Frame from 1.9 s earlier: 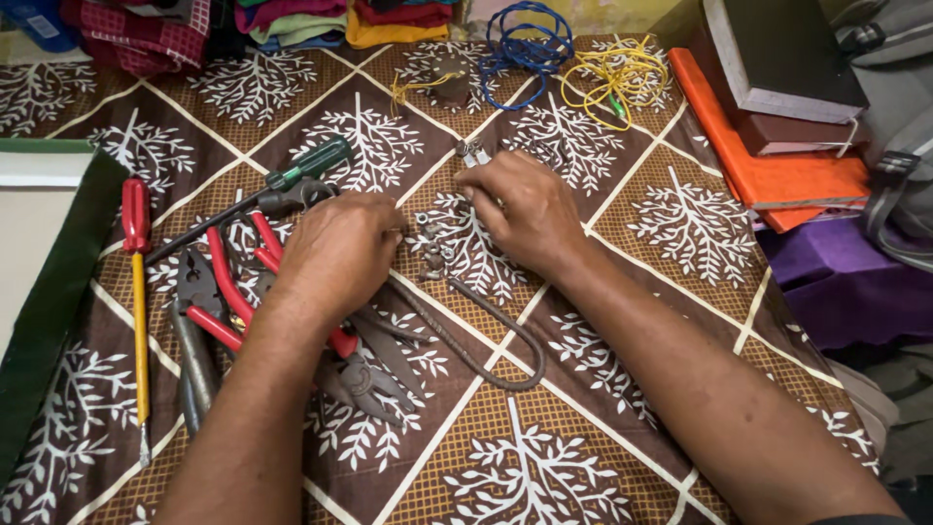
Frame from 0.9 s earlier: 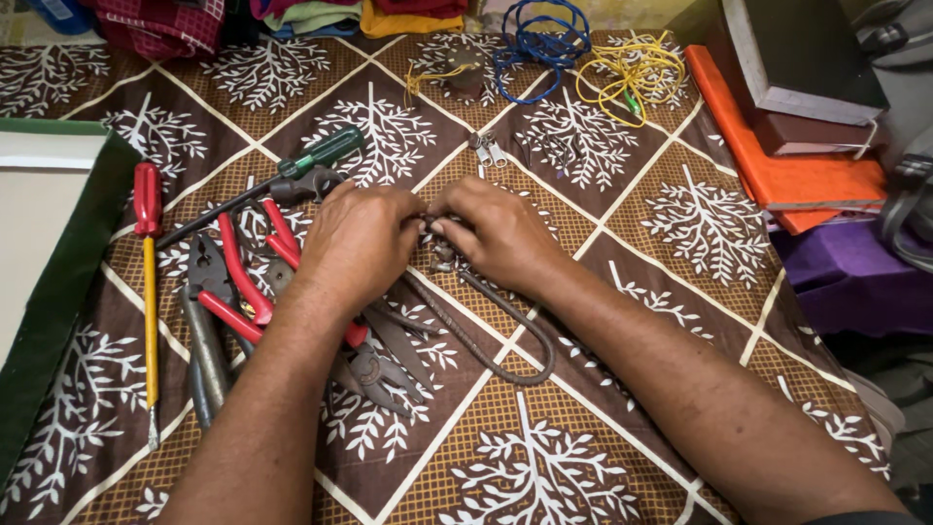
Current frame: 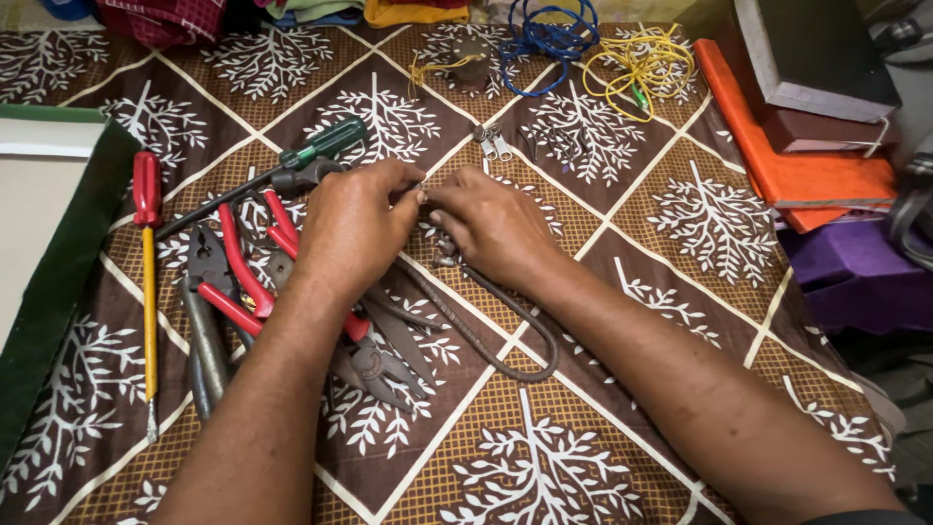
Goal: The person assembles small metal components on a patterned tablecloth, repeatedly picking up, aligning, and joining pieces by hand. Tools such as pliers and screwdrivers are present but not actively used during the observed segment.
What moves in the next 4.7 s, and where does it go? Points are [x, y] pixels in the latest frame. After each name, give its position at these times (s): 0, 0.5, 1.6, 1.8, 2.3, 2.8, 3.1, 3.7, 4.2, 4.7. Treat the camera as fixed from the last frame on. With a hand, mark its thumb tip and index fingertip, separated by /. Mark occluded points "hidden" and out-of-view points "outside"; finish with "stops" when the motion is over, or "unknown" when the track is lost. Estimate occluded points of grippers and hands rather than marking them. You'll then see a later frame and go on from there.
small metal zipper slider: [423, 191] [421, 190] [434, 182] [434, 181] [434, 180] [434, 180] [434, 177] [438, 179] [434, 176] [444, 175]
right hand: [438, 218]/[427, 195] [442, 202]/[435, 190] [450, 189]/[437, 171] [453, 187]/[437, 171] [451, 189]/[437, 171] [453, 179]/[436, 178] [452, 178]/[440, 168] [455, 172]/[442, 179] [450, 183]/[443, 181] [446, 190]/[445, 172]

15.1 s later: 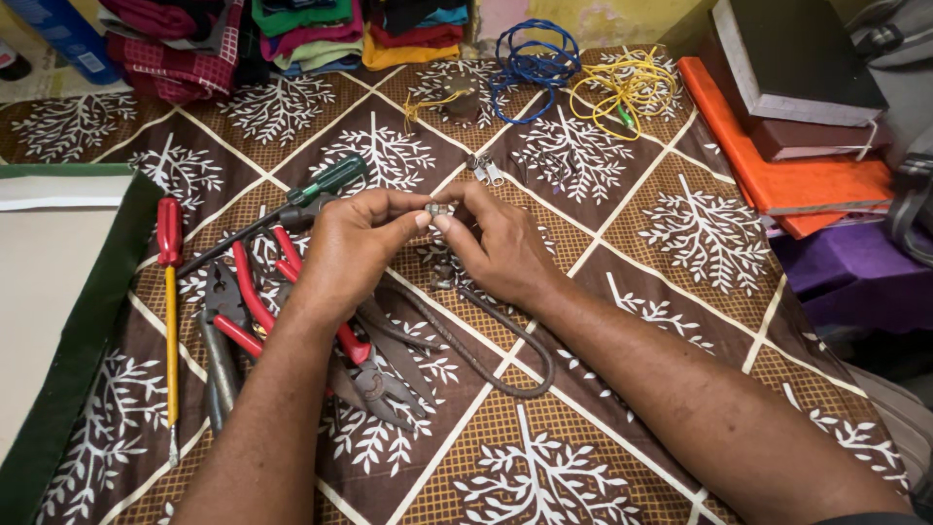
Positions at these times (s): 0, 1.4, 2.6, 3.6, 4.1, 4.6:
small metal zipper slider: [436, 210] [438, 213] [525, 168] [521, 202] [508, 204] [514, 194]
left hand: [423, 217]/[428, 203] [423, 219]/[430, 207] [481, 238]/[484, 178] [472, 235]/[466, 207] [489, 214]/[496, 194] [492, 200]/[498, 189]
right hand: [444, 218]/[447, 200] [440, 223]/[445, 203] [528, 176]/[531, 165] [528, 204]/[530, 191] [519, 212]/[515, 194] [528, 196]/[527, 187]

